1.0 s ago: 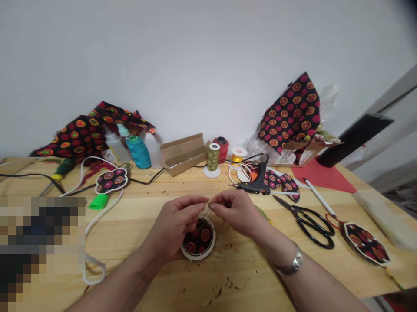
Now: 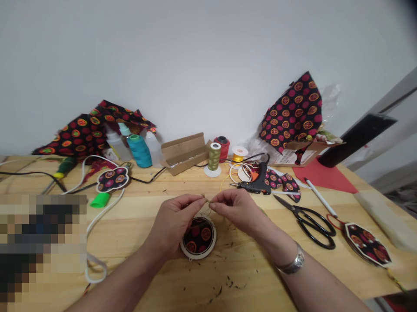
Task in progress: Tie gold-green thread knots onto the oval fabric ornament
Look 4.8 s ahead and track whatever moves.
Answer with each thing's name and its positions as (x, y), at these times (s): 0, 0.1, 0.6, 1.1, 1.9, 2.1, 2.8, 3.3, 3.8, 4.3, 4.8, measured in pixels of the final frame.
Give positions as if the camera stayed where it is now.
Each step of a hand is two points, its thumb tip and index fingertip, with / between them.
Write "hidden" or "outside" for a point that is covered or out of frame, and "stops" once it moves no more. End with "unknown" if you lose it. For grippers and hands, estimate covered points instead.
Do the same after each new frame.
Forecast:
left hand: (206, 200)/(207, 203) (205, 199)/(205, 201) (198, 194)/(199, 205) (197, 191)/(194, 201) (211, 204)/(214, 209) (212, 204)/(215, 210) (212, 206)/(212, 216) (211, 203)/(213, 210) (209, 204)/(212, 210) stops
right hand: (210, 206)/(210, 209) (211, 205)/(210, 208) (210, 214)/(212, 231) (203, 247)/(207, 261) (222, 187)/(210, 192) (217, 189)/(205, 197) (209, 206)/(208, 205) (212, 197)/(210, 202) (209, 205)/(208, 202) (210, 203)/(213, 203) (215, 197)/(216, 201)

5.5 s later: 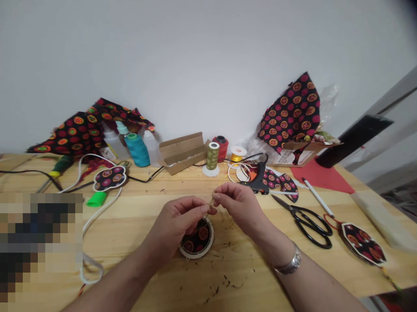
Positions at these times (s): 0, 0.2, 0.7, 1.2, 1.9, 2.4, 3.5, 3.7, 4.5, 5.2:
gold-green thread: (211, 201) (212, 202) (216, 202) (231, 189) (210, 203) (210, 204) (207, 200) (206, 200) (202, 200) (204, 205)
left hand: (209, 207)/(213, 212) (212, 210)/(212, 218) (214, 220)/(219, 229) outside (208, 205)/(214, 194) (208, 207)/(212, 206) (206, 203)/(207, 208) (203, 200)/(205, 205) (199, 196)/(191, 208) (206, 202)/(206, 208)
right hand: (213, 195)/(215, 197) (213, 195)/(215, 197) (221, 188)/(224, 193) (237, 172)/(241, 177) (210, 201)/(214, 204) (208, 202)/(212, 203) (212, 193)/(209, 205) (212, 198)/(213, 208) (190, 258)/(197, 257) (204, 202)/(199, 199)

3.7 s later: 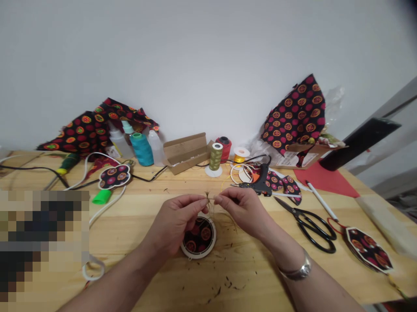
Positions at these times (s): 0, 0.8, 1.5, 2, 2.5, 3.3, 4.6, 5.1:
left hand: (207, 200)/(208, 205) (203, 196)/(195, 208) (210, 202)/(210, 208) (211, 204)/(211, 209) (211, 205)/(212, 211) (210, 203)/(208, 212) (208, 208)/(207, 208) (207, 216)/(206, 214)
right hand: (216, 198)/(216, 209) (193, 258)/(200, 256) (208, 202)/(203, 199) (209, 204)/(209, 203) (211, 201)/(212, 204) (211, 203)/(213, 202) (214, 198)/(214, 200) (215, 200)/(213, 202)

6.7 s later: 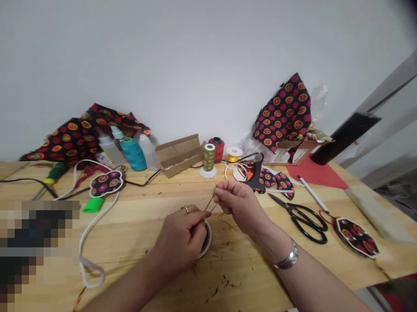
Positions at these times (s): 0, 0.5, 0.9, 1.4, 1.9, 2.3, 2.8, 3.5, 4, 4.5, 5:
gold-green thread: (212, 203) (218, 197) (209, 202) (207, 203) (206, 205) (206, 207) (205, 207) (200, 203) (200, 202) (202, 203) (206, 205)
left hand: (203, 221)/(215, 219) (191, 218)/(197, 247) (202, 205)/(206, 192) (206, 207)/(209, 204) (206, 209)/(208, 211) (207, 211)/(208, 215) (205, 208)/(206, 213) (197, 198)/(199, 203) (197, 199)/(194, 204) (203, 204)/(204, 208) (206, 207)/(207, 214)
right hand: (215, 190)/(219, 193) (218, 187)/(222, 190) (207, 202)/(209, 206) (205, 203)/(207, 204) (205, 204)/(208, 203) (206, 206)/(209, 205) (204, 205)/(207, 206) (202, 215)/(202, 225) (209, 204)/(205, 214) (205, 203)/(203, 199) (204, 200)/(208, 205)

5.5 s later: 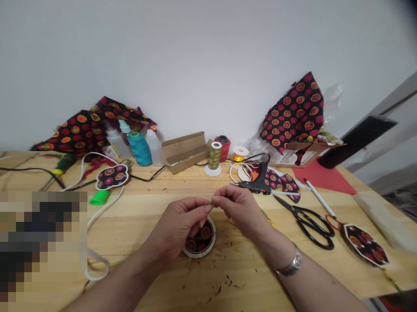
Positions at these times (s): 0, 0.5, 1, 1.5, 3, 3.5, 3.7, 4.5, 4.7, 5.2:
left hand: (212, 206)/(215, 210) (213, 206)/(217, 210) (216, 207)/(219, 207) (208, 200)/(209, 203) (212, 205)/(213, 212) (210, 203)/(211, 207) (211, 205)/(212, 210) (214, 213)/(218, 218) (211, 213)/(215, 217) (210, 209)/(208, 184)

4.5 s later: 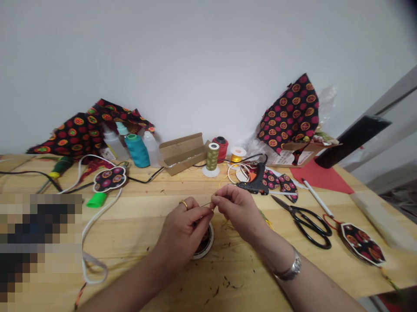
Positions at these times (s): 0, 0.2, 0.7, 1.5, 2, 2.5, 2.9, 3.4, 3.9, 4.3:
gold-green thread: (211, 204) (211, 205) (211, 207) (209, 205) (208, 207) (208, 207) (211, 207) (212, 209) (203, 201) (202, 204)
left hand: (211, 214)/(216, 220) (209, 215)/(213, 219) (207, 211)/(205, 185) (208, 208)/(211, 208) (210, 210)/(211, 212) (208, 207)/(208, 214) (210, 209)/(208, 218) (212, 212)/(210, 221) (200, 198)/(202, 205) (199, 200)/(197, 206)
right hand: (213, 198)/(215, 201) (214, 197)/(217, 200) (212, 203)/(213, 205) (209, 203)/(211, 205) (208, 206)/(212, 207) (209, 200)/(213, 205) (210, 200)/(215, 205) (210, 200)/(214, 207) (211, 203)/(210, 213) (202, 234)/(197, 238)

